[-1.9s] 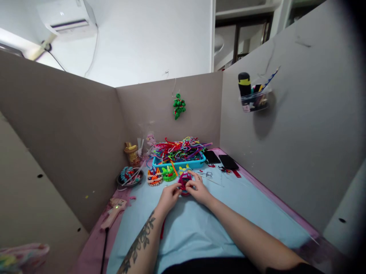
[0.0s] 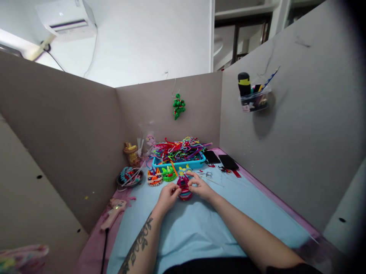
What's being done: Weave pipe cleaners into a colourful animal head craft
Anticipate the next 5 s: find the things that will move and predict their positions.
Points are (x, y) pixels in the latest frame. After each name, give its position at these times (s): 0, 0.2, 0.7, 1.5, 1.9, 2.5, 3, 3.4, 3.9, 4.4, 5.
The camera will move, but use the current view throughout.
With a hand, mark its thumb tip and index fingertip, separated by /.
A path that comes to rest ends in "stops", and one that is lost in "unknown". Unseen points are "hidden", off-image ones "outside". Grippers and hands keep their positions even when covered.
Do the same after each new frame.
red pipe cleaner: hidden hidden hidden hidden (156, 212) (166, 197) (174, 186) (175, 182) (177, 176) (190, 175) (193, 171)
left hand: (180, 189)/(181, 193) (180, 188)/(181, 193) (181, 188)/(182, 192) (180, 189)/(180, 193) (181, 190)/(182, 193) (181, 191)/(183, 192) (178, 187)/(178, 186) (180, 187)/(182, 191) (180, 188)/(182, 190) (183, 191)/(186, 186) (184, 191)/(187, 189)
right hand: (187, 187)/(188, 189) (186, 186)/(186, 188) (186, 185)/(187, 187) (190, 187)/(187, 178) (188, 189)/(185, 191) (187, 190)/(186, 192) (188, 187)/(187, 189) (185, 189)/(184, 190) (186, 191)/(183, 193) (187, 189)/(185, 190) (189, 188)/(187, 189)

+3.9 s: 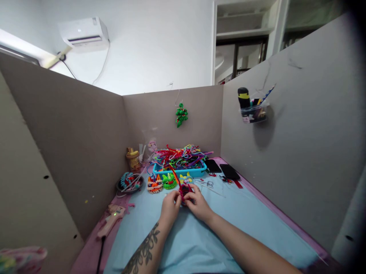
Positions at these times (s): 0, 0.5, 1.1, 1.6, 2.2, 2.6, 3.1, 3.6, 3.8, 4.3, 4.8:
red pipe cleaner: (178, 183) (191, 183) (195, 179) (189, 179) (194, 189) (196, 192) (181, 214) (188, 223) (187, 228) hidden hidden
left hand: (180, 196)/(183, 198) (183, 199)/(187, 194) (185, 199)/(187, 197) (185, 197)/(186, 197) (184, 198)/(186, 197) (183, 196)/(184, 196) (183, 197)/(182, 195) (184, 201)/(184, 193) stops
right hand: (187, 200)/(184, 201) (188, 198)/(185, 199) (190, 197)/(188, 197) (190, 193)/(187, 191) (188, 194)/(187, 194) (188, 197)/(187, 199) (185, 205)/(179, 208) (188, 198)/(184, 196) (187, 198)/(184, 198) stops

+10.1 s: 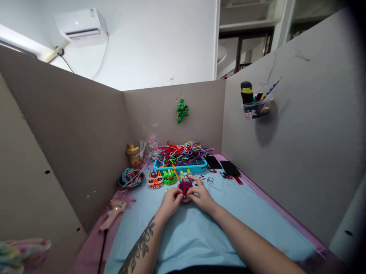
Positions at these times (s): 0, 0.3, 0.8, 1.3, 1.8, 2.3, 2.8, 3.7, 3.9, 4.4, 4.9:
red pipe cleaner: hidden hidden hidden (181, 192) (178, 185) (181, 178) (185, 185) (194, 198) (195, 195) (186, 200) (189, 206)
left hand: (181, 194)/(183, 196) (182, 194)/(183, 197) (181, 195)/(184, 194) (181, 193)/(183, 193) (182, 193)/(185, 191) (185, 196)/(188, 196) (184, 196)/(187, 195) (183, 190)/(182, 197) (182, 190)/(181, 196) (181, 188)/(181, 193) (185, 193)/(181, 188)

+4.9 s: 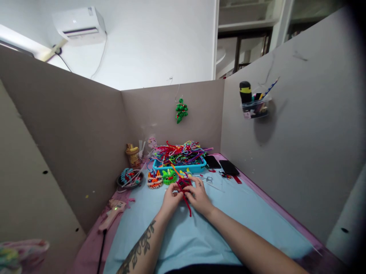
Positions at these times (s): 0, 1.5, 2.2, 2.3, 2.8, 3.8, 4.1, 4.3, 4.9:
red pipe cleaner: (188, 205) hidden hidden hidden hidden hidden (176, 186) (174, 189) hidden
left hand: (185, 193)/(181, 188) (181, 195)/(183, 194) (181, 195)/(183, 197) (180, 195)/(182, 197) (181, 192)/(183, 196) (178, 194)/(180, 193) (177, 190)/(173, 185) (179, 189)/(178, 192) (185, 194)/(182, 191)
right hand: (188, 192)/(183, 190) (188, 191)/(187, 193) (190, 192)/(190, 194) (190, 191)/(189, 193) (187, 193)/(185, 195) (186, 194)/(185, 197) (188, 190)/(188, 192) (187, 192)/(185, 194) (185, 194)/(184, 197)

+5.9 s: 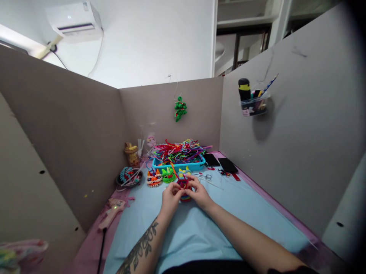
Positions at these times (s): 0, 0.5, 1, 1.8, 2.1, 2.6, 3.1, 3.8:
red pipe cleaner: hidden (188, 193) (184, 192) (186, 200) (182, 198) (180, 192) hidden hidden

